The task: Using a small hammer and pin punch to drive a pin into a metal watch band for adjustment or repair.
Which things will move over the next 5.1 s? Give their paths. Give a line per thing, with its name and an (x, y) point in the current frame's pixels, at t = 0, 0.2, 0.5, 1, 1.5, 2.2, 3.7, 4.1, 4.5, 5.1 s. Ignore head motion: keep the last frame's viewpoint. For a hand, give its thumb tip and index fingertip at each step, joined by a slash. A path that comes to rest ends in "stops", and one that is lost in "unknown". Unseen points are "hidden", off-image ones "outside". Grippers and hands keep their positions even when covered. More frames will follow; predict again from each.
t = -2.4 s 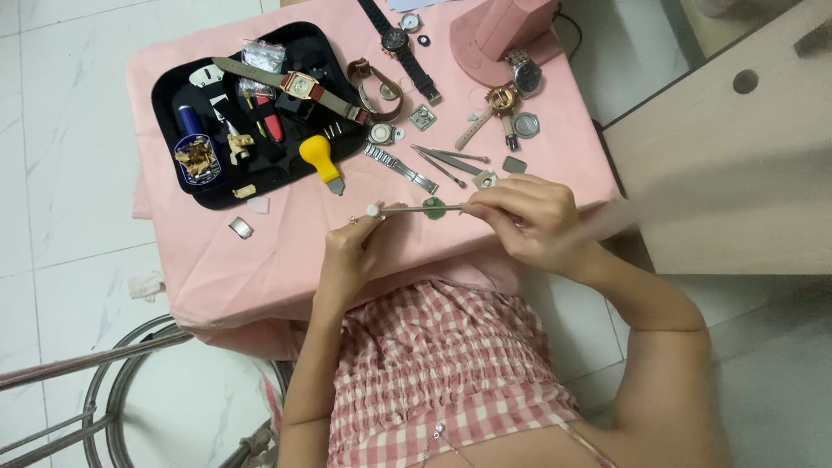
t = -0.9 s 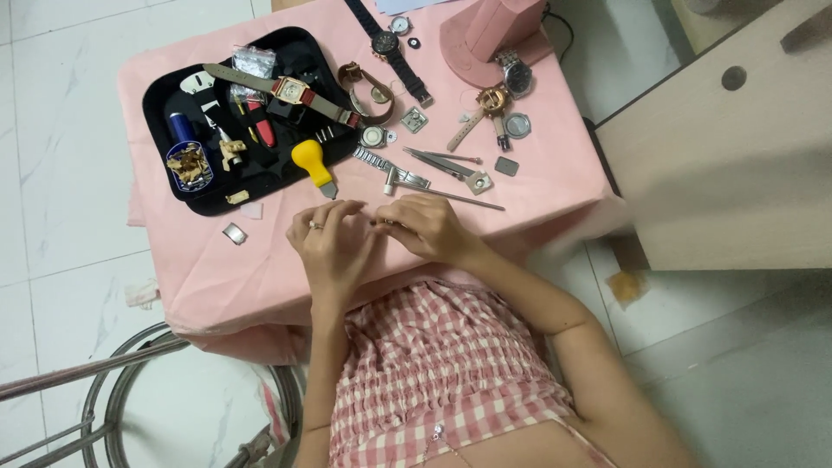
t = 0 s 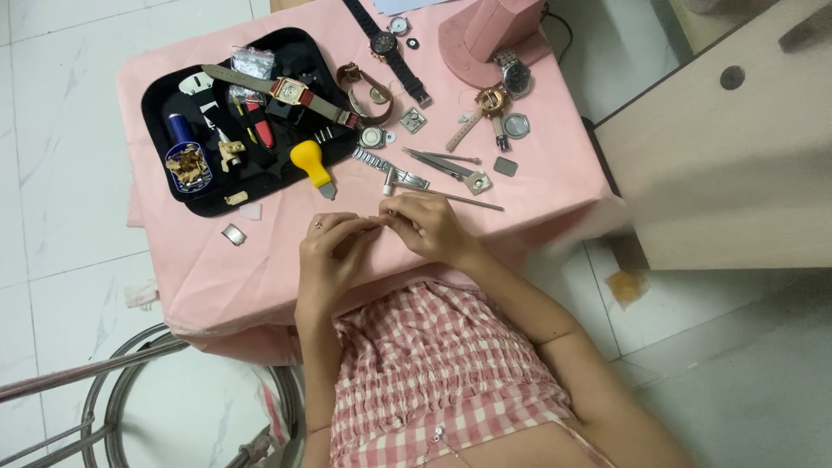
small metal hammer: (435, 192) (435, 192) (435, 192) (435, 192) (435, 192) (435, 192) (435, 192) (433, 195) (417, 196) (410, 218)
slim steel pin punch: (390, 214) (389, 215) (390, 215) (388, 220) (388, 222) (385, 225) (365, 228) (364, 227) (365, 227) (367, 233)
left hand: (374, 234)/(374, 227) (364, 237)/(370, 229) (365, 235)/(370, 226) (364, 237)/(370, 222) (365, 240)/(370, 225) (373, 252)/(375, 225) (372, 235)/(376, 229) stops
right hand: (379, 213)/(378, 211) (378, 217)/(375, 214) (377, 218)/(374, 215) (376, 221)/(373, 220) (377, 223)/(373, 220) (372, 226)/(368, 223) (415, 200)/(411, 185) (456, 203)/(464, 193) (447, 187)/(451, 188) (447, 204)/(452, 213)

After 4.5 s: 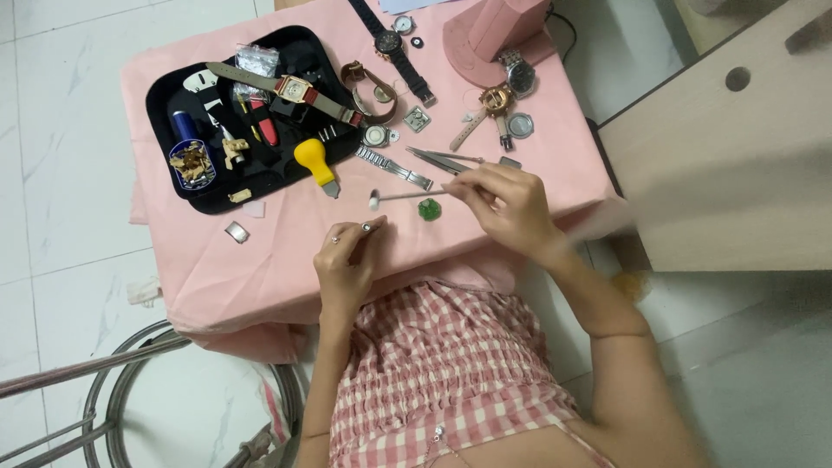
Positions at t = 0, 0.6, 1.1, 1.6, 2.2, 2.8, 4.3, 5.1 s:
small metal hammer: (421, 195) (414, 217) (442, 178) (442, 186) stops
slim steel pin punch: (368, 226) (370, 232) (371, 237) (378, 235) hidden hidden (395, 219) (382, 217)
left hand: (379, 230)/(380, 225) (375, 232)/(375, 229) (376, 237)/(382, 227) (379, 243)/(379, 233) (364, 241)/(371, 222) stops
right hand: (450, 186)/(454, 188) (450, 204)/(455, 212) (464, 176)/(465, 180) (370, 259)/(364, 225) (374, 240)/(372, 234) (364, 248)/(364, 243) (384, 222)/(385, 221) (373, 214)/(377, 217)

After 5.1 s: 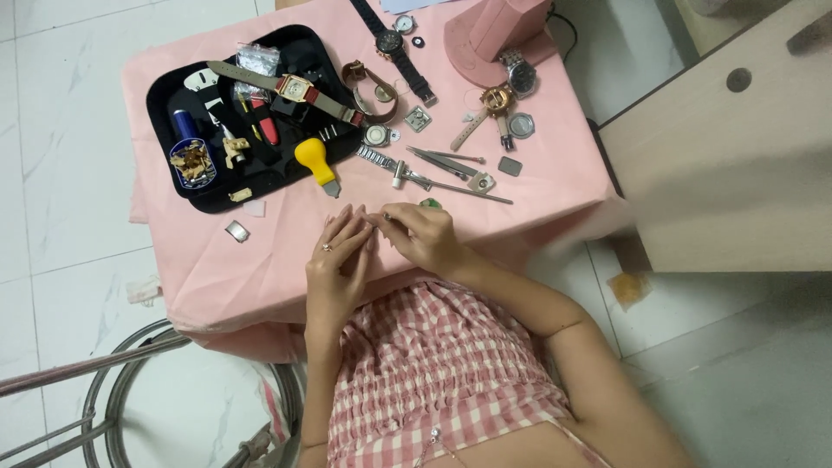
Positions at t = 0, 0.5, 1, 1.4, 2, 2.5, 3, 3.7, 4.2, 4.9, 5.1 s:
small metal hammer: (443, 186) (443, 186) (443, 186) (445, 186) (428, 197) (416, 223) (416, 235) (467, 186) stops
slim steel pin punch: (385, 216) (377, 220) (374, 230) (375, 228) (373, 229) (375, 230) (377, 231) (375, 232) (385, 234) (399, 196) (397, 199)
left hand: (369, 243)/(374, 227) (377, 241)/(379, 214) (368, 241)/(374, 228) (376, 234)/(380, 218) (376, 233)/(382, 219) (375, 234)/(381, 218) (375, 233)/(385, 216) (377, 233)/(381, 220) (376, 238)/(382, 223) (377, 236)/(361, 214) (363, 234)/(353, 224)
right hand: (375, 213)/(379, 216) (371, 216)/(373, 216) (369, 230)/(368, 224) (458, 197)/(471, 182) (456, 198)/(451, 193) (447, 217)/(445, 221) (454, 230)/(450, 231) (482, 187)/(481, 188) (389, 240)/(384, 216) (397, 192)/(393, 191) (396, 194)/(391, 196)

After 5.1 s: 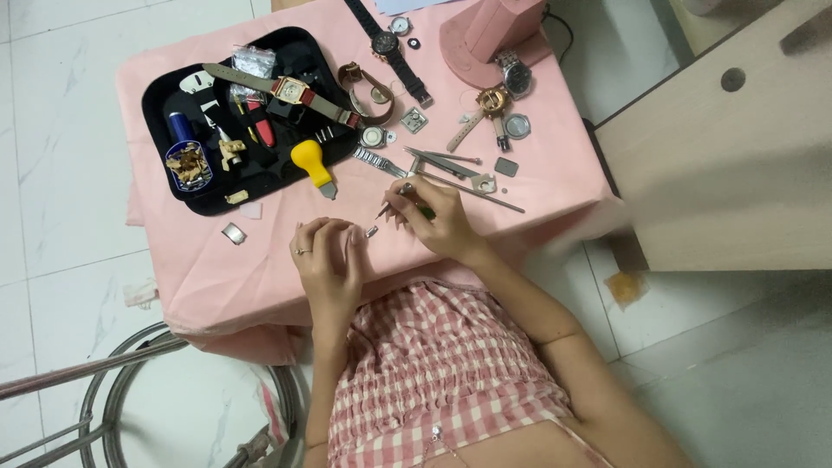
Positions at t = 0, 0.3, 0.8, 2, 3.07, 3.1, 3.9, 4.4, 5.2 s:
slim steel pin punch: (394, 200) (386, 207) (387, 206) (383, 241) (401, 253) (401, 253) (398, 254) (410, 240) (414, 245)
left hand: (360, 235)/(350, 225) (369, 240)/(363, 236) (370, 231)/(353, 229) (371, 234)/(359, 233) (367, 235)/(377, 224) (367, 232)/(377, 224) (367, 234)/(362, 213) (380, 228)/(362, 229) (360, 231)/(357, 230)
right hand: (393, 195)/(388, 197) (387, 201)/(376, 209) (388, 200)/(375, 207) (378, 240)/(372, 241) (408, 260)/(401, 256) (408, 260)/(401, 256) (404, 259)/(394, 255) (406, 245)/(404, 242) (406, 248)/(405, 243)

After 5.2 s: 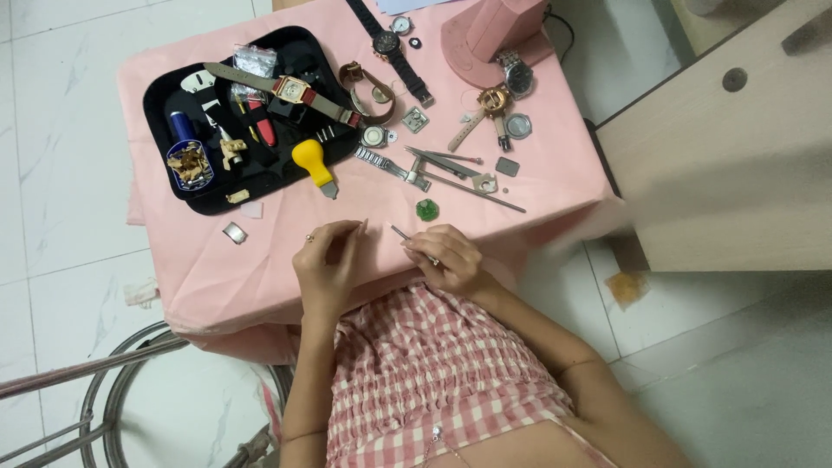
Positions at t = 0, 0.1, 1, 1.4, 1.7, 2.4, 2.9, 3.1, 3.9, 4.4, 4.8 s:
slim steel pin punch: (413, 244) (406, 241) (417, 228) (415, 223) (409, 224) (401, 226) (399, 222) (397, 222) (409, 221) (415, 220) (403, 226)
left hand: (360, 230)/(357, 230) (363, 227)/(362, 225) (380, 221)/(388, 213) (385, 216)/(390, 213) (379, 215)/(388, 212) (377, 210)/(385, 210) (375, 219)/(382, 213) (377, 217)/(381, 214) (375, 217)/(372, 209) (381, 221)/(383, 216) (377, 222)/(383, 219)
right hand: (405, 248)/(404, 243) (409, 242)/(407, 239) (420, 226)/(419, 222) (417, 222)/(416, 219) (410, 221)/(409, 219) (404, 226)/(402, 224) (402, 225)/(399, 220) (397, 225)/(396, 214) (403, 220)/(402, 215) stops

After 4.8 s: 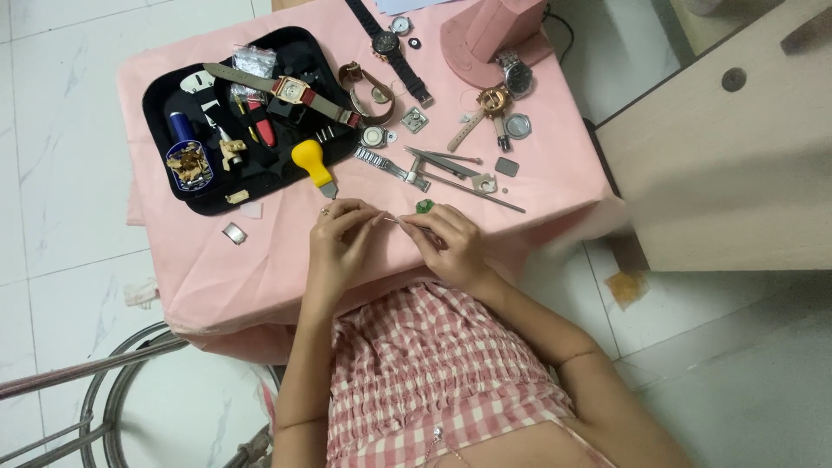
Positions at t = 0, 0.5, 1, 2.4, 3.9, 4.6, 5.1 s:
slim steel pin punch: (403, 225) (396, 224) (394, 222) (391, 225) (411, 242) (414, 239) (419, 235)
left hand: (376, 221)/(382, 218) (377, 212)/(381, 219) (378, 212)/(381, 219) (374, 210)/(380, 217) (377, 233)/(377, 201) (384, 233)/(385, 203) (389, 225)/(394, 210)

